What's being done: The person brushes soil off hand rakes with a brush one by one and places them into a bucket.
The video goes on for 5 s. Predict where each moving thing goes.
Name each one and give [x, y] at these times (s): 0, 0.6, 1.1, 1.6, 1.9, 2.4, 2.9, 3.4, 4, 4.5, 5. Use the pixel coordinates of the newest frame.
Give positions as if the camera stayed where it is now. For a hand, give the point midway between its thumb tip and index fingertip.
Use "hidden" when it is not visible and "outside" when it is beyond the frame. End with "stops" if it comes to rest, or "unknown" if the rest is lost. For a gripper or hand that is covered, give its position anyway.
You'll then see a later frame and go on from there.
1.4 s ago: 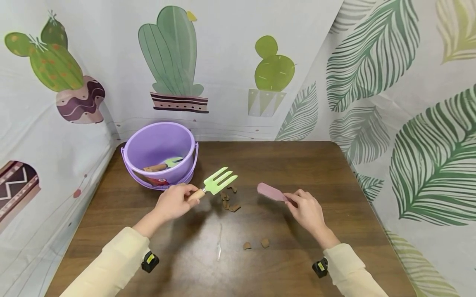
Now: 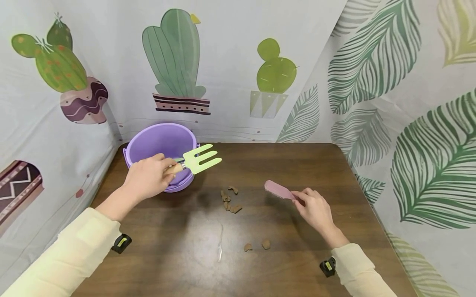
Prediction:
light green hand rake with wooden handle: [187, 163] [169, 151] [158, 147] [156, 145] [157, 146] [158, 148] [160, 151] [164, 162] [167, 167] stops
left hand: [175, 171] [155, 159] [147, 155] [148, 151] [152, 152] [153, 153] [155, 154] [158, 160] [152, 158] [153, 156] [162, 160]

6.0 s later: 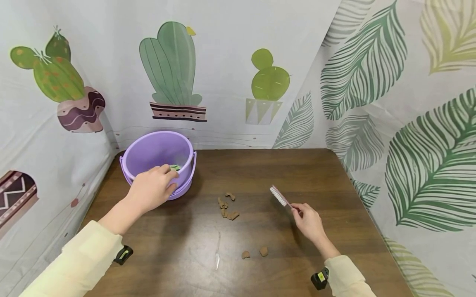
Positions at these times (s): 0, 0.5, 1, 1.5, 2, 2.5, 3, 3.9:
pink brush with white bristles: [284, 201] [289, 200] [293, 199] stops
left hand: [177, 182] [176, 189] [178, 196] [181, 203] [180, 207] [181, 210] [184, 214] [189, 217]
right hand: [294, 209] [299, 210] stops

